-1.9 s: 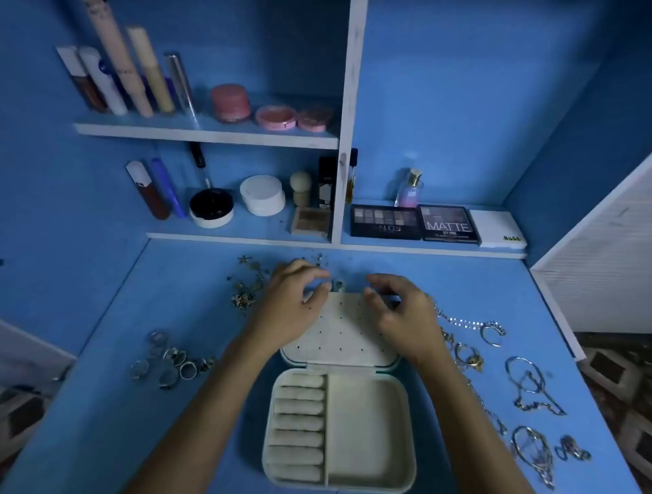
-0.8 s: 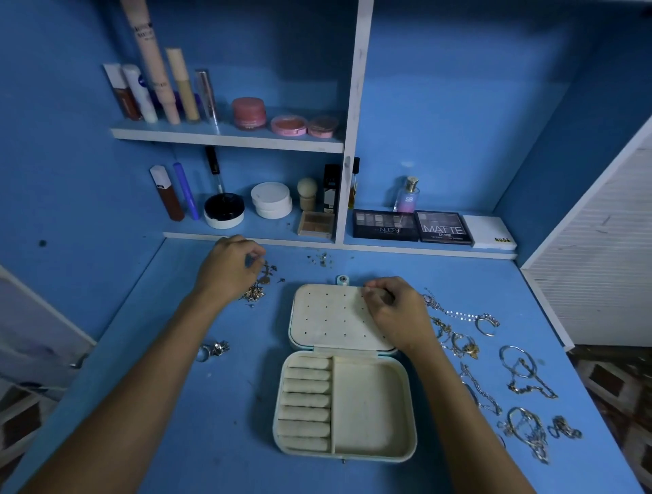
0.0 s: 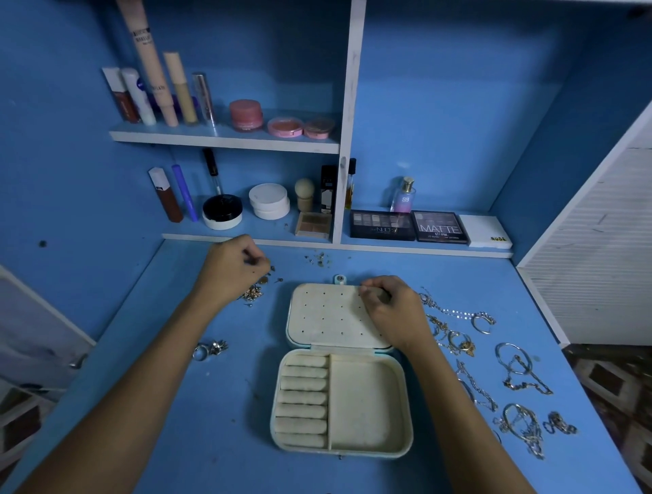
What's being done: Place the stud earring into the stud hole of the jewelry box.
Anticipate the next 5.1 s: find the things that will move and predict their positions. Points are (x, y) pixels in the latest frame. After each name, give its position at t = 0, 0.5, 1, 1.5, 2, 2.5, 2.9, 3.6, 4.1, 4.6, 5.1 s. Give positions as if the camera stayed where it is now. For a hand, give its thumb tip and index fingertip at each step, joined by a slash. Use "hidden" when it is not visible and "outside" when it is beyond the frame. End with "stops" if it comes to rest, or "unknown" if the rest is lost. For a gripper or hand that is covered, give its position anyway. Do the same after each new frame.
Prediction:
round green and gold stud earring: (255, 261) (304, 286) (305, 291) (304, 293) hidden hidden hidden hidden hidden hidden hidden
left hand: (260, 263)/(260, 264) (304, 291)/(303, 283) (302, 299)/(303, 286) (304, 298)/(305, 288) (310, 293)/(310, 284) (307, 290)/(306, 281) stops
right hand: (364, 287)/(362, 287) (363, 287)/(361, 287) (362, 287)/(361, 286) (363, 287)/(361, 286) (363, 287)/(360, 287) (353, 270)/(350, 280) (338, 260)/(330, 265) (312, 256)/(308, 259) (318, 254)/(311, 259) (313, 256)/(308, 258) (329, 246)/(329, 251)

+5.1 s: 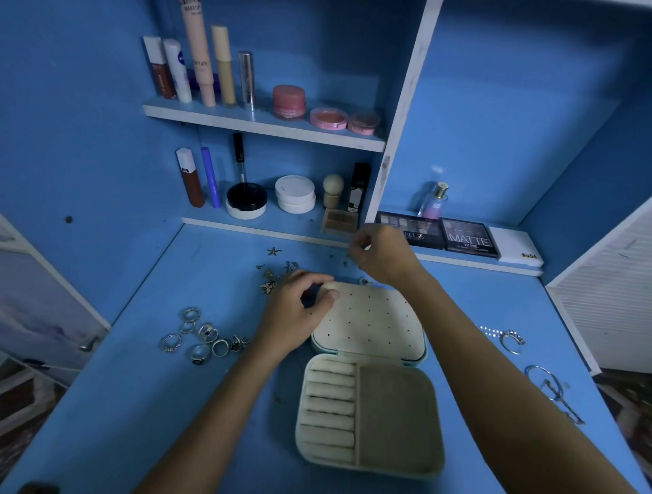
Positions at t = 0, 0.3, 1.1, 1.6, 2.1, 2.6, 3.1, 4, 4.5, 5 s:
cream perforated earring panel of the jewelry box: (367, 320) (371, 315) (379, 373) (376, 384) (375, 384) (375, 388) (376, 391) (380, 377) (379, 329) (372, 315)
tiny earring back: (351, 252) (378, 252) (352, 304) (328, 359) (325, 366) (324, 371) (322, 375) (325, 370) hidden hidden
left hand: (333, 292)/(334, 279) (336, 286)/(336, 272) (323, 379)/(316, 370) (317, 385)/(307, 372) (315, 384)/(305, 372) (315, 384)/(307, 373) (313, 385)/(307, 373) (319, 377)/(308, 366) (337, 312)/(324, 302) (334, 290)/(323, 282)
right hand: (358, 248)/(357, 252) (381, 244)/(380, 245) (366, 314)/(356, 315) (336, 365)/(328, 355) (331, 373)/(329, 354) (328, 376)/(328, 364) (323, 381)/(325, 368) (340, 358)/(344, 346) (433, 287)/(412, 294) (400, 298)/(410, 285)

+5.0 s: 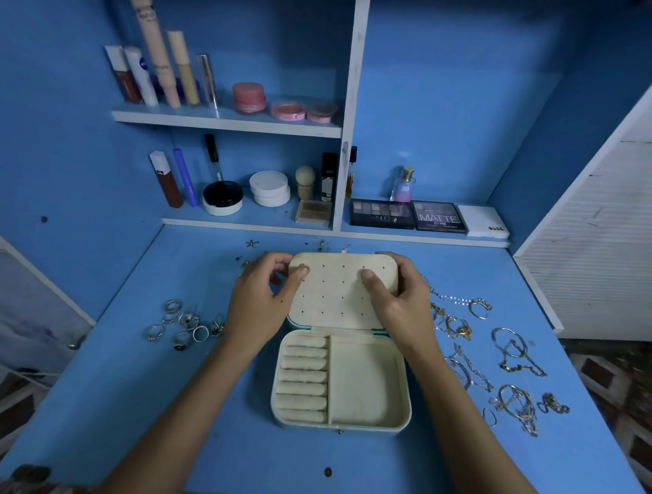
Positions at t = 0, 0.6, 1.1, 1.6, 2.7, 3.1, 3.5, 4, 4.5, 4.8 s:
round green and gold stud earring: hidden hidden hidden (259, 254) (315, 266) (325, 275) stops
left hand: (303, 269)/(293, 263) (262, 262)/(264, 257) (262, 264)/(260, 262) (257, 253)/(257, 255) (310, 271)/(317, 264) (325, 277)/(322, 265) (324, 276)/(323, 257) (323, 274)/(323, 255) (322, 275)/(322, 272) (322, 270)/(323, 267)

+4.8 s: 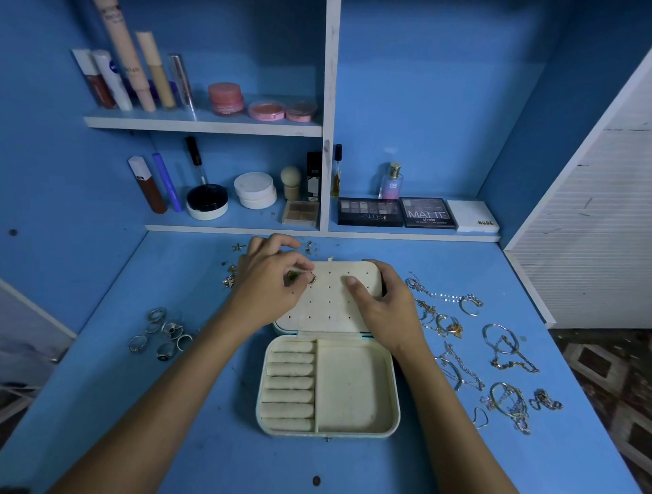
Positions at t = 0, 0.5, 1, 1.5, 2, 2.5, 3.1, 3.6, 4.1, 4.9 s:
cream perforated earring panel of the jewelry box: (328, 296) (329, 296) (330, 297) (331, 299) (330, 298) (331, 298) (330, 299) (330, 297) (328, 294) (331, 335)
tiny earring back: hidden hidden hidden hidden hidden hidden hidden (314, 244) (333, 221) (313, 275)
left hand: (308, 273)/(309, 269) (303, 267)/(302, 252) (308, 270)/(301, 263) (308, 274)/(300, 268) (307, 274)/(301, 269) (308, 273)/(301, 268) (308, 273)/(302, 269) (308, 273)/(302, 267) (305, 271)/(300, 258) (298, 338)/(271, 327)
right hand: (349, 276)/(361, 263) (351, 274)/(359, 262) (360, 248)/(358, 272) (322, 239)/(315, 242) (311, 236)/(304, 238) (315, 237)/(310, 239) (308, 238)/(312, 235) (318, 239)/(324, 238) (342, 225)/(333, 227) (322, 277)/(314, 279)

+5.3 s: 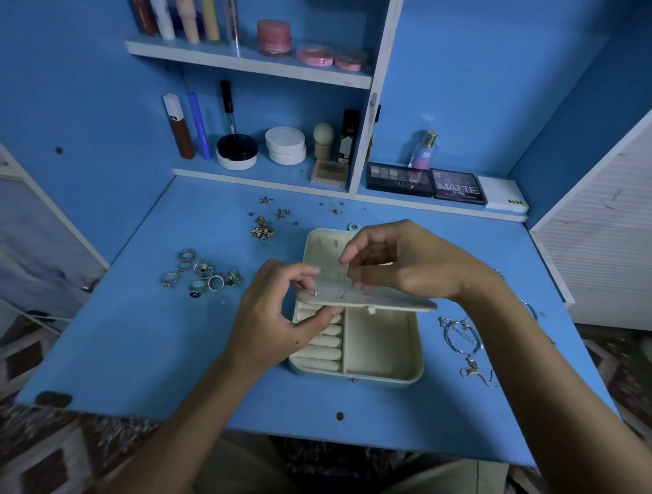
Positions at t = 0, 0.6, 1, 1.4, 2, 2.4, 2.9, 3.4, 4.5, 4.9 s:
cream perforated earring panel of the jewelry box: (367, 297) (366, 301) (365, 302) (366, 303) (366, 302) (366, 304) (366, 299) (368, 260) (360, 253) (359, 255)
tiny earring back: (347, 267) (343, 291) (342, 292) (339, 291) (338, 291) (339, 293) (340, 288) hidden hidden hidden
left hand: (334, 302)/(312, 266) (334, 301)/(308, 266) (333, 300)/(308, 265) (332, 302)/(308, 266) (333, 300)/(307, 263) (333, 302)/(307, 264) (335, 299)/(311, 259) (348, 253)/(321, 225) (331, 231)/(322, 211) (324, 222)/(320, 213)
right hand: (358, 277)/(345, 266) (353, 292)/(359, 273) (350, 291)/(356, 272) (347, 293)/(354, 276) (346, 290)/(352, 275) (349, 291)/(355, 278) (349, 286)/(367, 274) (422, 209)/(405, 227) (394, 230)/(398, 220) (393, 234)/(398, 221)

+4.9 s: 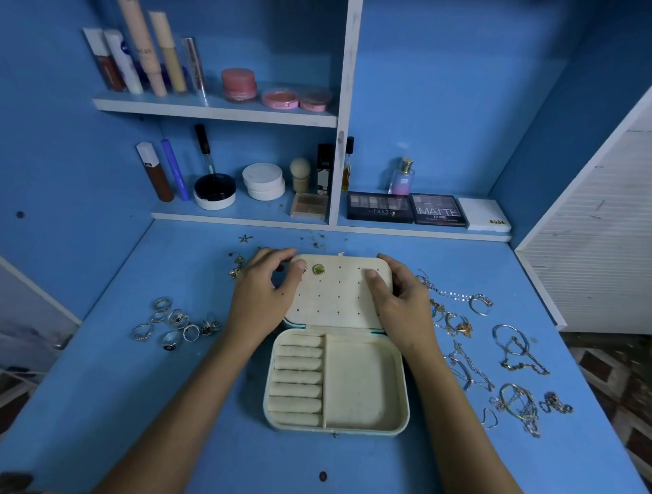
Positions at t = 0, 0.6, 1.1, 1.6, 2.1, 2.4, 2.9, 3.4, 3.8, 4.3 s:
silver stud earring: hidden hidden hidden (246, 224) (318, 254) (332, 271) (333, 270) (343, 271) stops
left hand: (300, 261)/(297, 251) (227, 252)/(231, 251) (231, 251)/(233, 251) (256, 228)/(259, 225) (321, 260)/(320, 246) (334, 278)/(337, 268) (336, 278)/(335, 269) (342, 275)/(346, 264) (342, 276)/(324, 247) (333, 277)/(320, 249)
right hand: (371, 269)/(376, 253) (372, 269)/(376, 254) (371, 270)/(375, 254) (371, 270)/(375, 254) (370, 270)/(376, 254) (369, 271)/(374, 257) (370, 271)/(375, 256) (370, 271)/(375, 256) (371, 271)/(375, 256) (340, 261)/(354, 255)

